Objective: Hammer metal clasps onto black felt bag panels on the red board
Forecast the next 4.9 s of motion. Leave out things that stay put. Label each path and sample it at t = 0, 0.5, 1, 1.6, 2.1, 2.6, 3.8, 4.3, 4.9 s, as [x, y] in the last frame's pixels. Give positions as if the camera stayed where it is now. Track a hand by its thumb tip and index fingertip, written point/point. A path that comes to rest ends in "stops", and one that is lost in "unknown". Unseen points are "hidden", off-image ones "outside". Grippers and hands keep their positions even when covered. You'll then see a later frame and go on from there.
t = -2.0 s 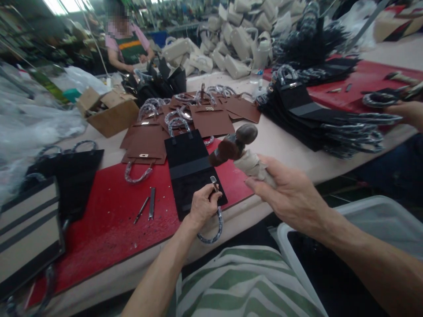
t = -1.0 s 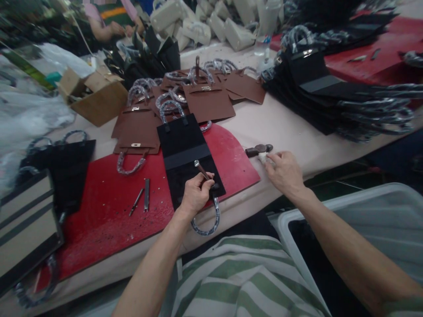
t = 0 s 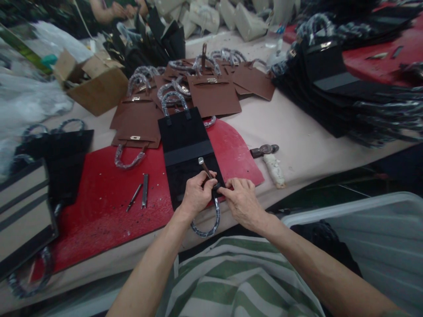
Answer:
hammer with cloth-wrapped handle: [272, 163] [272, 163] [272, 163] [272, 161] [298, 127] [383, 89] [272, 161] stops
two-pronged metal punch: [206, 169] [211, 174] [213, 178] [216, 180] [218, 178] [219, 179] [208, 178] [190, 170] [104, 194]
left hand: [213, 180]/[217, 178] [215, 182]/[219, 178] [217, 185]/[220, 181] [218, 185]/[221, 181] [218, 185]/[222, 183] [219, 184]/[222, 184] [214, 182]/[217, 180] [205, 174]/[208, 174] [123, 198]/[123, 208]
right hand: [228, 196]/[218, 191] [231, 199]/[218, 191] [232, 199]/[219, 193] [268, 175]/[272, 170] [278, 175]/[285, 173] [286, 186]/[286, 184] [228, 195]/[222, 179] [223, 199]/[219, 182] [225, 197]/[223, 188]

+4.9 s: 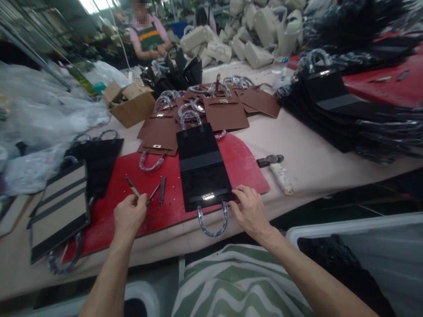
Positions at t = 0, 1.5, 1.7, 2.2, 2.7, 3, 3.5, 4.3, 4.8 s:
two-pronged metal punch: [133, 188] [138, 196] stops
flat dark metal punch: [162, 191] [162, 191] [162, 191] [162, 191] [162, 191] [163, 184] [158, 189] [166, 196] [174, 194]
left hand: [145, 194]/[144, 204] [189, 212]/[197, 203] [194, 214]/[201, 202] [198, 212]/[204, 200] [156, 195]/[158, 195] [164, 191]/[160, 193] [163, 190]/[162, 191] [169, 197]/[169, 194] [181, 191]/[177, 189]
right hand: [232, 200]/[230, 192] [230, 202]/[218, 196] [225, 204]/[220, 192] [224, 194]/[220, 185] stops

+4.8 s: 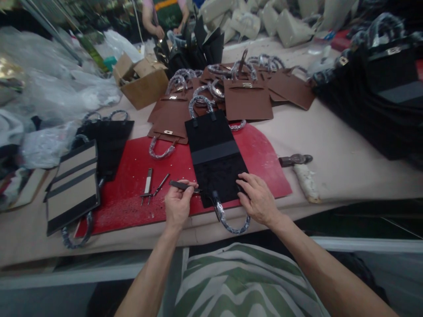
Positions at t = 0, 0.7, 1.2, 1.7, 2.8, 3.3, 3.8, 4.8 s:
hammer with cloth-wrapped handle: [303, 173] [303, 173] [303, 173] [303, 173] [301, 173] [330, 136] hidden [302, 175]
flat dark metal punch: [185, 188] [203, 184] [211, 189] [213, 188] [219, 186] [222, 183] [222, 184] [221, 191]
left hand: [193, 186]/[189, 183] [211, 187]/[210, 183] [220, 191]/[218, 186] [220, 190]/[219, 186] [224, 189]/[226, 186] [225, 189]/[227, 188] [225, 189]/[227, 188] [223, 192]/[226, 189]
right hand: [240, 192]/[234, 182] [239, 193]/[235, 182] [239, 193]/[235, 182] [239, 193]/[236, 182] [299, 183]/[305, 180] [308, 161]/[306, 155] [318, 147]/[340, 33] [246, 191]/[245, 176]

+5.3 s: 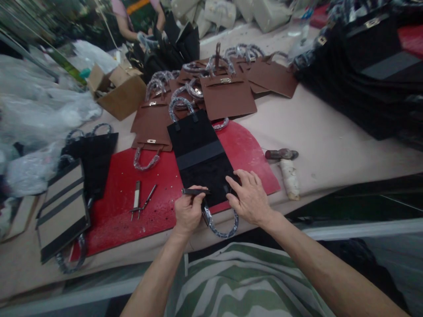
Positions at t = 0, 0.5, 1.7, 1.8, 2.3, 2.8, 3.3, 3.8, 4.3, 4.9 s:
hammer with cloth-wrapped handle: [288, 169] [288, 169] [286, 169] [287, 170] [242, 166] [220, 193] [294, 164] [293, 171] stops
flat dark metal punch: [194, 192] [203, 192] [213, 187] [213, 186] [213, 185] [213, 189] [213, 185] [190, 179] [164, 184] [161, 193]
left hand: [202, 192]/[204, 189] [210, 193]/[211, 189] [215, 191]/[218, 189] [215, 192]/[218, 189] [215, 191]/[218, 189] [215, 191]/[219, 190] [215, 191]/[217, 190] [197, 179]/[199, 178] [164, 191]/[163, 192] [146, 193]/[147, 194]
right hand: [229, 194]/[227, 178] [229, 193]/[227, 178] [280, 178]/[287, 173] [282, 177]/[286, 176] [244, 198]/[233, 157] [236, 206]/[217, 170] [293, 169]/[296, 178] [223, 202]/[224, 179] [224, 200]/[224, 181] [218, 201]/[219, 184]

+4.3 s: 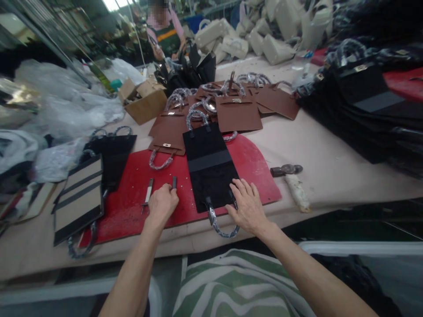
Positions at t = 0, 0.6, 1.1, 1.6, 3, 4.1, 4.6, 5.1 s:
hammer with cloth-wrapped handle: [293, 183] [293, 183] [293, 183] [293, 183] [291, 180] [244, 179] [290, 176] [295, 181]
thin round metal punch: [161, 192] [162, 189] [161, 181] [202, 187] [212, 192] [213, 193] [214, 193] [197, 186]
left hand: [174, 190]/[173, 191] [158, 190]/[158, 192] [164, 178]/[161, 179] [206, 187]/[205, 186] [213, 195]/[217, 195] [214, 195]/[217, 195] [215, 195]/[218, 193] [200, 184]/[202, 185]
right hand: [228, 204]/[230, 186] [223, 203]/[225, 188] [224, 206]/[225, 188] [223, 207]/[225, 188] [282, 183]/[287, 182] [248, 195]/[247, 190] [281, 176]/[284, 174] [224, 214]/[221, 188]

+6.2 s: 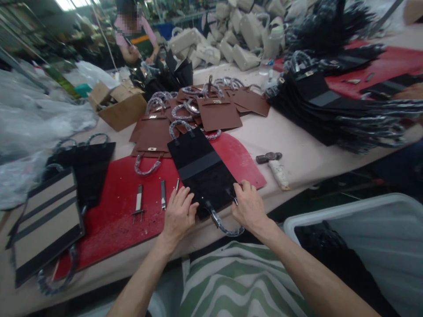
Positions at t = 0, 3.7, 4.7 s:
black and beige striped bag panel: [48, 222] outside [204, 159]
left hand: [193, 202]/[194, 195] outside [203, 204]/[209, 210]
right hand: [236, 201]/[234, 190] [215, 189]/[213, 178] [224, 197]/[222, 180]

